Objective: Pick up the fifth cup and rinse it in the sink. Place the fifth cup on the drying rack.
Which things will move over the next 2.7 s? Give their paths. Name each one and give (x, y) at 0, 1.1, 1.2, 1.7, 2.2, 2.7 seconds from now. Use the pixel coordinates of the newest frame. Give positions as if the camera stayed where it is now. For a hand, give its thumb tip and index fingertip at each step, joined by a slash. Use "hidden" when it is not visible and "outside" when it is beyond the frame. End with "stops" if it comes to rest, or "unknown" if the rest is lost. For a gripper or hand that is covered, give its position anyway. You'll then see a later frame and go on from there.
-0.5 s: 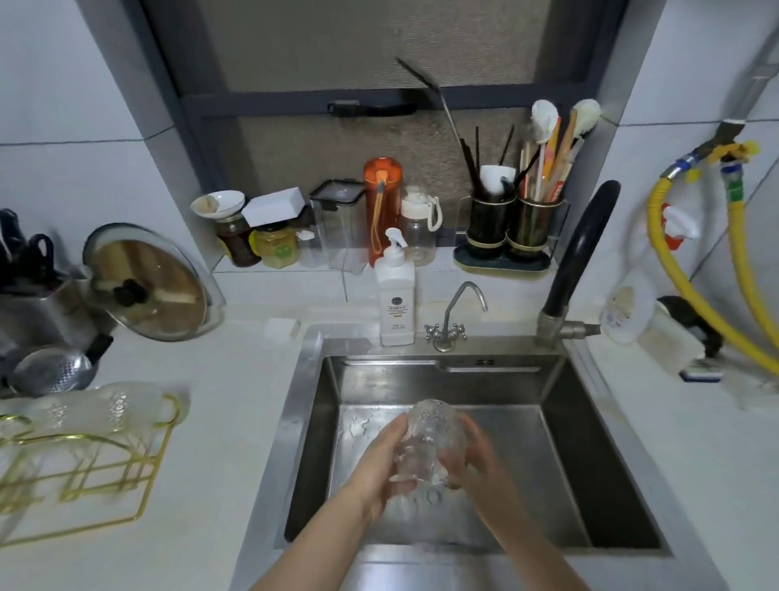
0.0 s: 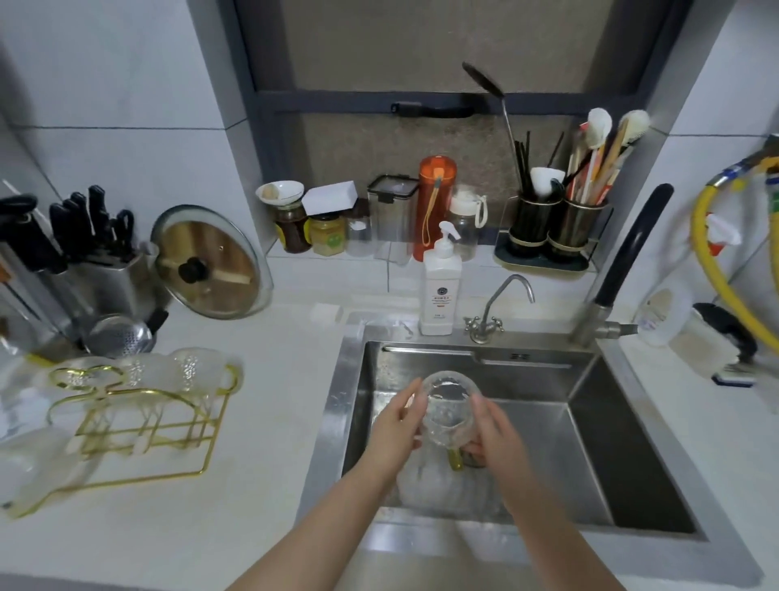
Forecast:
clear textured glass cup with yellow handle: (448, 412) (267, 429) (223, 436) (27, 463) (63, 460) (80, 467)
left hand: (428, 391)/(427, 378) (230, 429)/(234, 414) (180, 437)/(188, 421) outside (13, 468)/(24, 445) (29, 476)/(41, 450)
right hand: (469, 396)/(455, 401) (265, 431)/(288, 402) (218, 439)/(250, 405) (23, 478)/(52, 451) (74, 464)/(108, 445) (88, 465)/(128, 441)

